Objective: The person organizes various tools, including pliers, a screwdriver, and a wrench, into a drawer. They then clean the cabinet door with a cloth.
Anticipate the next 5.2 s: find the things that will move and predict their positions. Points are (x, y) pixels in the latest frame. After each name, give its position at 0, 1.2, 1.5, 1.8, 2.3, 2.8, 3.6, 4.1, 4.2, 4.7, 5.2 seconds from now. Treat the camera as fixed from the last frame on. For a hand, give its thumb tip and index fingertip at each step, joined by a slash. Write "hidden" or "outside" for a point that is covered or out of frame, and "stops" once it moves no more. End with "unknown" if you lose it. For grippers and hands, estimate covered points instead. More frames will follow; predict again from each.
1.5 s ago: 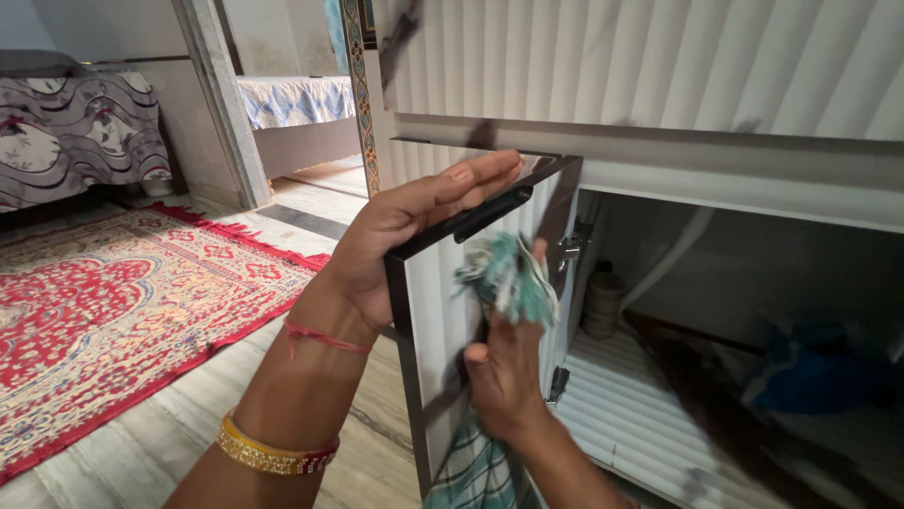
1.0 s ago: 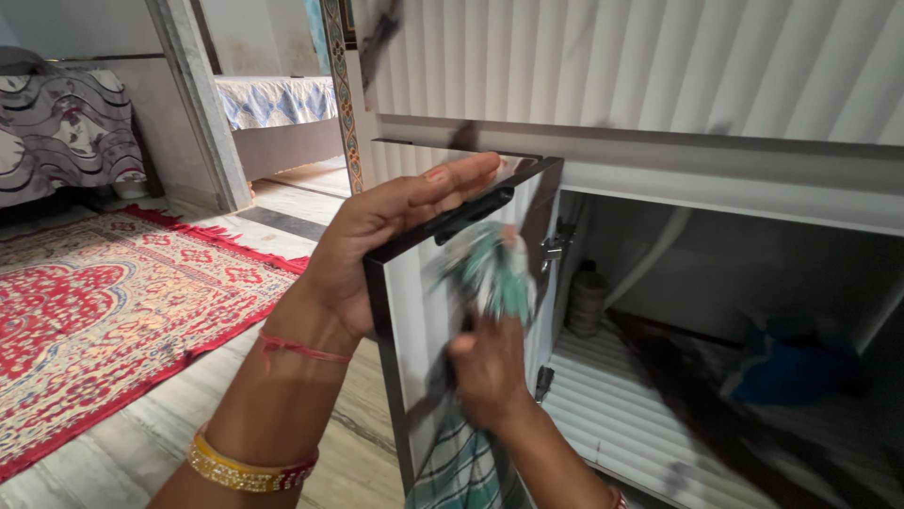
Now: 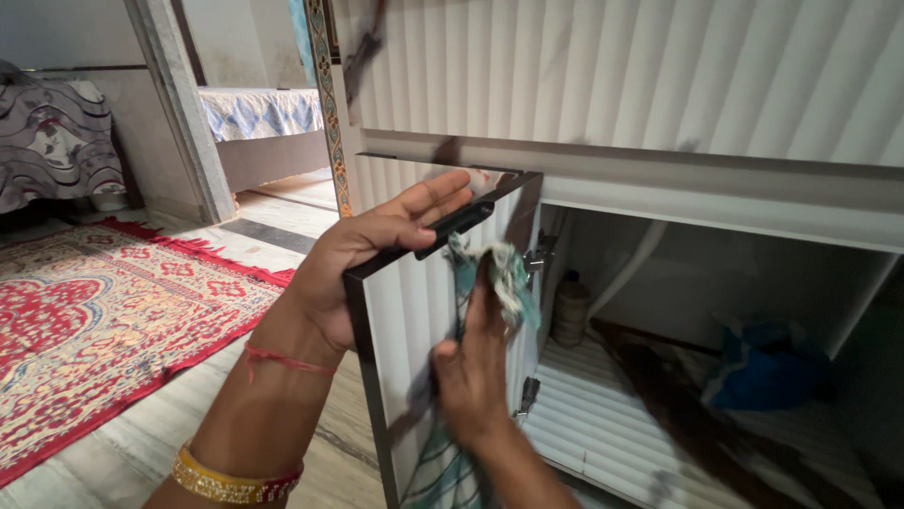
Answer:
teal and white checked cloth: (473, 283) (480, 381) (478, 387) (449, 417) (419, 431) (295, 294) (381, 447) (422, 333) (463, 338) (376, 352) (439, 256)
white ribbed cabinet door with black handle: (441, 339) (427, 348) (427, 342) (424, 345) (405, 348) (431, 348) (441, 332) (468, 340) stops
left hand: (422, 229)/(469, 181) (404, 233)/(456, 188) (406, 232)/(452, 194) (383, 180)/(452, 213) (346, 170)/(436, 201) (341, 178)/(434, 191) (422, 217)/(464, 201) (435, 231)/(475, 201) (438, 236)/(474, 203) (431, 225)/(469, 197) (423, 230)/(467, 221)
right hand: (455, 343)/(490, 268) (507, 206)/(512, 164) (505, 193)/(499, 176) (469, 224)/(462, 200) (427, 247)/(430, 197) (326, 304)/(323, 288) (376, 482)/(359, 480) (408, 397)/(444, 307) (445, 391)/(477, 322) (362, 452)/(390, 351) (448, 275)/(452, 219)

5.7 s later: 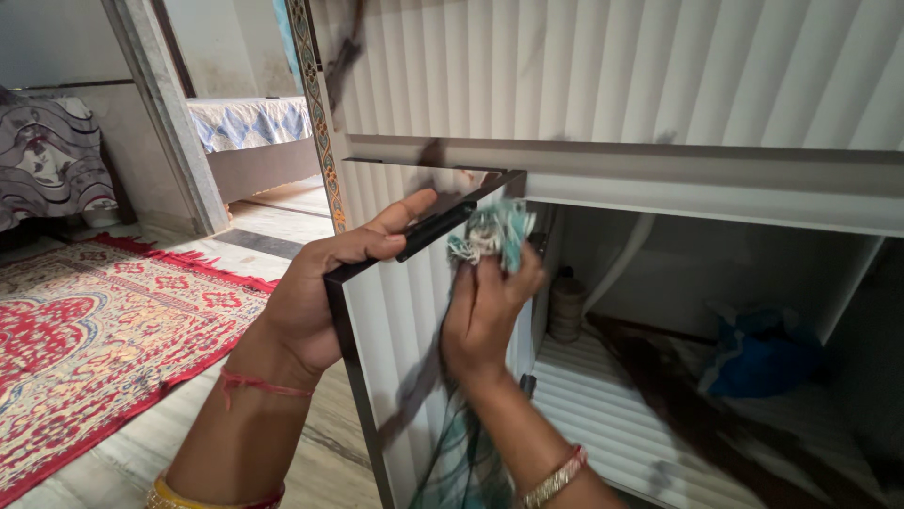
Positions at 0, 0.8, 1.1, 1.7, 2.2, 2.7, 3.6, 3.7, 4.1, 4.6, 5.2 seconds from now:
teal and white checked cloth: (490, 240) (485, 387) (482, 411) (486, 403) (490, 414) (476, 458) (477, 469) (479, 476) outside outside (476, 502)
white ribbed cabinet door with black handle: (431, 346) (431, 348) (433, 344) (429, 363) (434, 365) stops
left hand: (393, 236)/(440, 199) (396, 246)/(450, 210) (387, 218)/(420, 191) (489, 328)/(424, 218) (480, 319)/(428, 213) (473, 306)/(425, 213) (477, 299)/(434, 213) (478, 298)/(434, 212) (477, 297)/(439, 215) (474, 297)/(441, 213) (470, 288)/(442, 209)
right hand: (462, 275)/(465, 249) (495, 228)/(523, 189) (491, 263)/(517, 232) (524, 231)/(526, 228) (521, 236)/(519, 230) (496, 312)/(497, 303) (505, 332)/(506, 324) (498, 317)/(512, 298) (502, 376)/(496, 378) (481, 355)/(504, 330) (482, 345)/(501, 314)

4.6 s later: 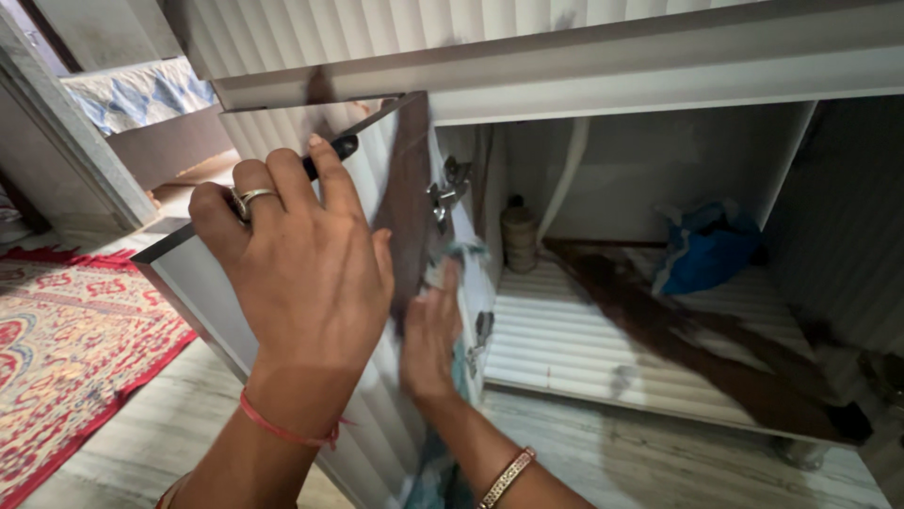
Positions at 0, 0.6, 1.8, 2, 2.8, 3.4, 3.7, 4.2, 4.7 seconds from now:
teal and white checked cloth: (438, 452) (443, 444) (436, 400) (440, 409) (447, 389) (447, 389) (448, 365) (451, 381) (444, 335)
left hand: (379, 235)/(309, 142) (367, 224)/(304, 136) (293, 178)/(301, 210) (291, 185)/(299, 207) (311, 199)/(318, 207) (307, 203)/(311, 202) (303, 211)/(307, 211) (314, 196)/(316, 197) (351, 187)/(356, 163)
right hand: (426, 300)/(452, 270) (421, 288)/(441, 254) (380, 275)/(412, 218) (411, 280)/(438, 239) (428, 243)/(470, 200) (425, 248)/(469, 195) (435, 244)/(479, 193) (442, 244)/(463, 189) (454, 221)/(457, 184)

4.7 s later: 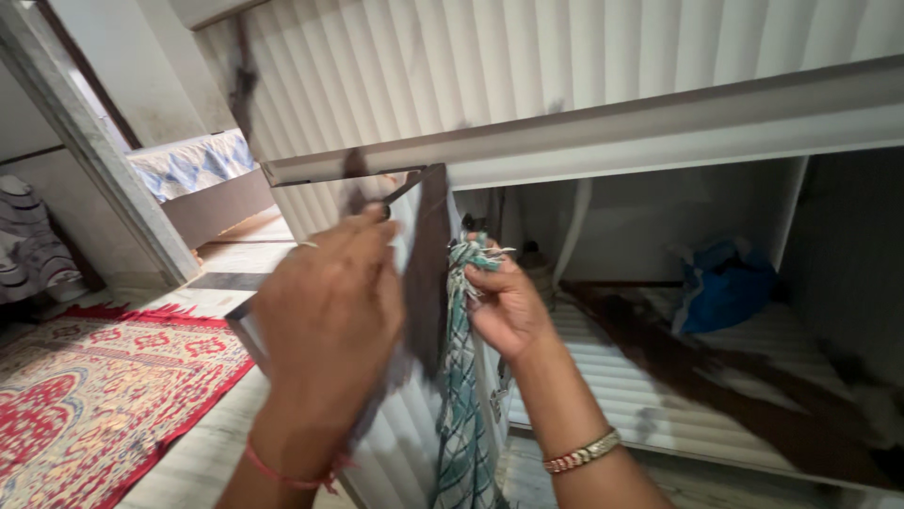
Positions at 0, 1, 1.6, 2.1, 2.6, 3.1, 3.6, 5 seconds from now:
teal and white checked cloth: (460, 375) (479, 356) (475, 387) (470, 395) (476, 401) (472, 399) (468, 396) (464, 390)
white ribbed cabinet door with black handle: (388, 361) (362, 365) (379, 362) (380, 364) (381, 366) (380, 363) (373, 363) (362, 364)
left hand: (387, 254)/(391, 235) (463, 297)/(446, 272) (380, 258)/(348, 221) (374, 273)/(362, 270) (372, 275)/(365, 264) (370, 272)/(364, 264) (367, 270)/(358, 268) (373, 268)/(348, 272)
right hand: (469, 272)/(470, 240) (504, 281)/(499, 303) (474, 271)/(468, 273) (452, 294)/(462, 268) (458, 301)/(470, 267) (463, 284)/(471, 278) (453, 270)/(462, 267) (455, 249)/(457, 247)

